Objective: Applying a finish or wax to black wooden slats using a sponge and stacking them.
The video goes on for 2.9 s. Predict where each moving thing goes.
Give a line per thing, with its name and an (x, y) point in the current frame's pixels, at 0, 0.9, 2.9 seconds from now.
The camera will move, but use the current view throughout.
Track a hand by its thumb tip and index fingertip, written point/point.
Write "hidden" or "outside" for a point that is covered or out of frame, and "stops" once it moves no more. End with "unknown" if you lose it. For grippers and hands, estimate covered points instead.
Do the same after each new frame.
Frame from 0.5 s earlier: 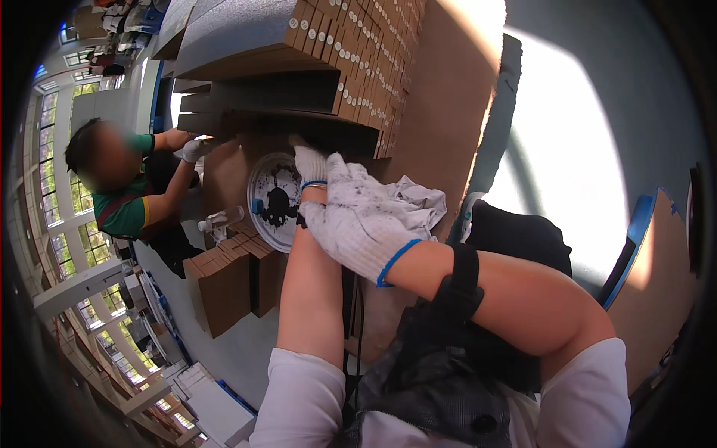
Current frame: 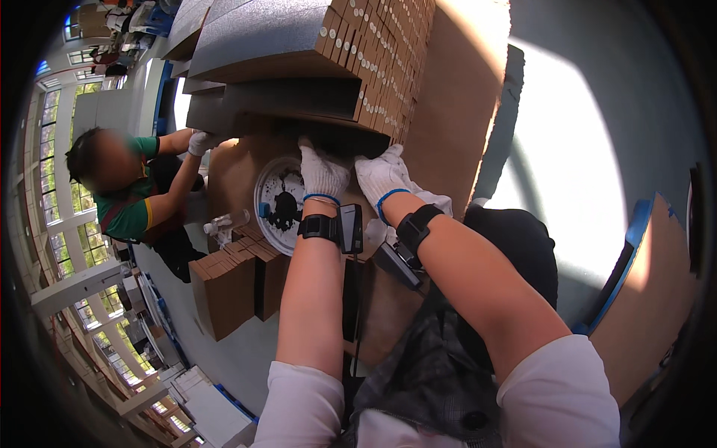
left hand: (302, 136)/(326, 127) (315, 132)/(335, 126) (356, 287)/(322, 277)
right hand: (358, 161)/(395, 153) (356, 165)/(388, 151) (321, 245)/(295, 233)

